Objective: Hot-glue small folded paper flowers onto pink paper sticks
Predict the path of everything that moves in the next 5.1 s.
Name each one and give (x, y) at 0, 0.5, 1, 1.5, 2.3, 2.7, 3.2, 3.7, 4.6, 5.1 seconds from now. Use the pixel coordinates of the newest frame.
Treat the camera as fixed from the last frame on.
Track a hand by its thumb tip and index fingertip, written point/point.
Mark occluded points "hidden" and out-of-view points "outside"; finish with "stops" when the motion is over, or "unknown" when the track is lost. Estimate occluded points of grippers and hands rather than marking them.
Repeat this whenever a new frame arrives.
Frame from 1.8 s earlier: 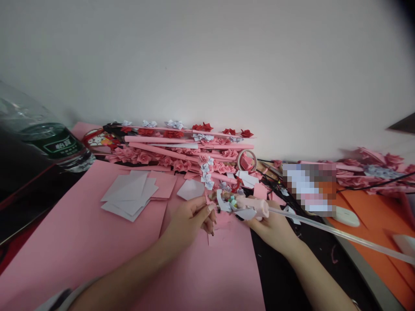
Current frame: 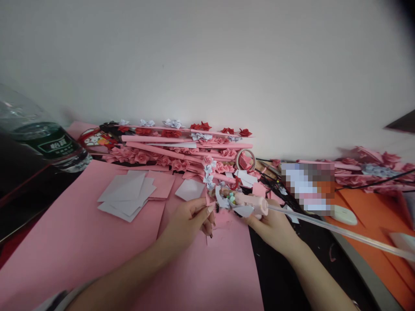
pink hot glue gun: (246, 204) (246, 205) (247, 204) (247, 204) (246, 206) (247, 205) (247, 204) (249, 204) (269, 180) (262, 183)
pink paper stick with flowers: (209, 181) (210, 181) (210, 182) (210, 182) (211, 182) (211, 182) (209, 181) (209, 180) (204, 178) (201, 176)
left hand: (215, 207)/(212, 221) (216, 206)/(213, 221) (216, 207)/(212, 222) (216, 206)/(213, 221) (216, 207)/(213, 221) (215, 208)/(212, 222) (215, 206)/(212, 220) (214, 205)/(212, 220) (211, 203)/(210, 215) (209, 200)/(211, 208)
right hand: (242, 209)/(237, 214) (242, 210)/(240, 215) (242, 208)/(240, 214) (242, 209)/(234, 209) (241, 211)/(238, 216) (242, 211)/(241, 217) (243, 210)/(239, 216) (243, 210)/(236, 214) (266, 190)/(265, 183) (273, 193)/(270, 179)

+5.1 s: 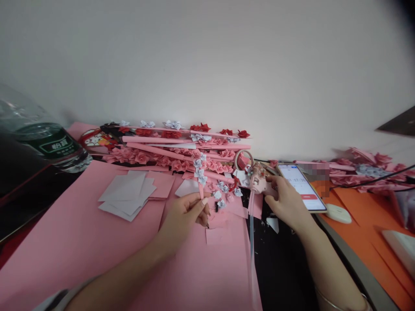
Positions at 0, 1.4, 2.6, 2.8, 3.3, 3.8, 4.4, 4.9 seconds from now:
pink paper stick with flowers: (200, 176) (204, 178) (203, 177) (203, 177) (203, 177) (216, 185) (219, 187) (220, 187)
small pink paper flower: hidden hidden (231, 199) (231, 199) (231, 198) (217, 205) stops
left hand: (208, 200)/(210, 207) (210, 202)/(211, 213) (209, 202)/(209, 214) (208, 203)/(209, 214) (210, 203)/(210, 214) (219, 210)/(218, 223) (220, 214)/(220, 224) (220, 215)/(220, 226)
right hand: (270, 193)/(267, 179) (228, 204)/(222, 202) (238, 190)/(234, 188) (236, 199)/(232, 198) (238, 198)/(233, 199) (231, 208)/(223, 204) (229, 206)/(222, 203) (227, 206)/(221, 203)

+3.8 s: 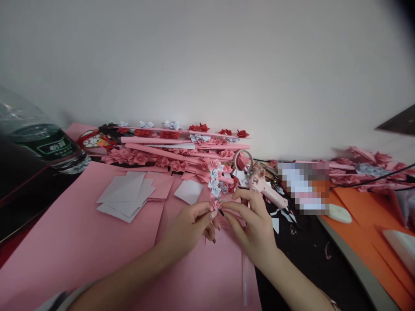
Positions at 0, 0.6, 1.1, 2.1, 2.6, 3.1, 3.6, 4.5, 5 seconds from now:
pink paper stick with flowers: (215, 186) (219, 188) (219, 187) (219, 187) (218, 187) (209, 182) (205, 173) (221, 183) (205, 166)
small pink paper flower: (216, 206) (216, 204) (217, 204) (216, 204) (216, 203) (210, 196) (205, 187) (212, 189) (198, 172)
left hand: (219, 210)/(217, 224) (219, 215)/(219, 225) (219, 216)/(220, 226) (219, 216)/(218, 227) (220, 217)/(216, 228) (215, 206)/(209, 214) (208, 196)/(204, 205) (203, 198)/(195, 210) (190, 185)/(187, 194)
right hand: (230, 208)/(222, 205) (228, 207)/(221, 204) (226, 206)/(221, 204) (226, 207)/(221, 203) (227, 205)/(221, 203) (256, 192)/(251, 189) (266, 194)/(269, 181) (272, 189)/(270, 175) (274, 189)/(270, 178)

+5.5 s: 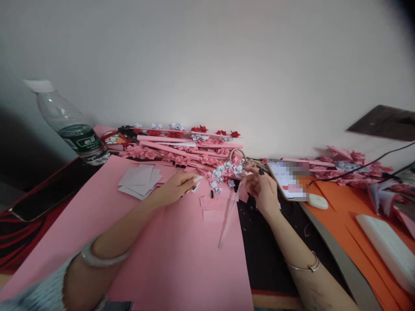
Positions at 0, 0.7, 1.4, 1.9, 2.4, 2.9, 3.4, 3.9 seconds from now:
pink paper stick with flowers: (219, 172) (226, 198) (228, 188) (223, 194) (215, 204) (205, 189) (158, 171) (156, 178)
small pink paper flower: (209, 176) (239, 203) (232, 201) (228, 208) (227, 219) (214, 198) (168, 178) (165, 182)
left hand: (199, 179)/(191, 189) (199, 180)/(194, 189) (204, 177)/(209, 176) (204, 179)/(212, 174) (204, 179)/(208, 186) (189, 163)/(191, 172) (147, 153)/(146, 153) (133, 159)/(135, 158)
right hand: (259, 171)/(245, 171) (236, 192)/(237, 203) (236, 192)/(225, 189) (231, 198)/(217, 194) (226, 208)/(213, 209) (236, 201)/(233, 220) (265, 176)/(264, 181) (270, 172)/(266, 178)

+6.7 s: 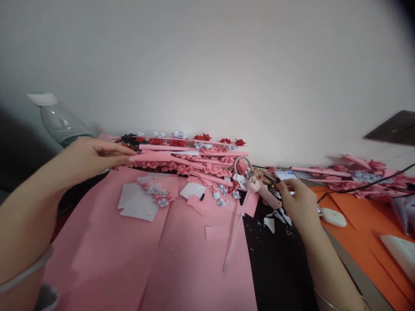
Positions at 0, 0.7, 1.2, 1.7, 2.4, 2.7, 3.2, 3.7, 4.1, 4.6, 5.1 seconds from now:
pink hot glue gun: (260, 188) (275, 174) (272, 178) (258, 196) (245, 204) (245, 205) stops
plain tapered pink paper stick: (153, 158) (218, 199) (220, 206) (214, 197) (200, 197) (201, 197) (201, 198) (201, 198) (201, 198) (201, 198) (202, 194)
left hand: (136, 159)/(135, 156) (204, 195)/(203, 194) (207, 202)/(206, 199) (196, 181)/(196, 184) (192, 181)/(192, 189) stops
right hand: (279, 184)/(277, 187) (273, 185)/(274, 176) (267, 187)/(271, 201) (258, 203)/(255, 216) (244, 212)/(249, 226) (244, 213)/(250, 224) (244, 213)/(238, 208) (243, 215)/(248, 223) (243, 215)/(252, 226) (243, 216)/(253, 226) (248, 215)/(251, 220)

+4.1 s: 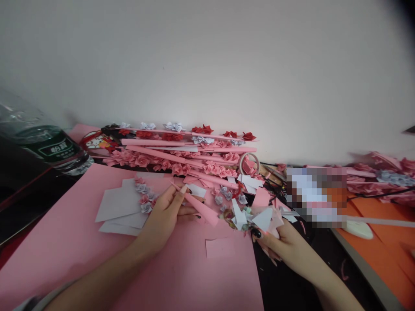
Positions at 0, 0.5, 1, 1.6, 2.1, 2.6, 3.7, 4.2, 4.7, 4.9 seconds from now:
pink hot glue gun: (255, 219) (256, 219) (258, 221) (281, 206) (285, 207) (278, 206) (270, 218) stops
plain tapered pink paper stick: (200, 207) (200, 207) (201, 203) (215, 196) (220, 196) (203, 183) (214, 205) stops
left hand: (191, 188)/(188, 197) (191, 188)/(189, 196) (189, 188)/(190, 196) (200, 200)/(196, 201) (205, 207)/(199, 208) (204, 210)/(202, 214) (203, 218)/(207, 230) stops
right hand: (253, 230)/(263, 244) (252, 232)/(264, 244) (258, 230)/(262, 236) (274, 216)/(270, 225) (273, 215)/(268, 218) (272, 214)/(267, 224) (260, 224)/(257, 229) (261, 223)/(258, 229) stops

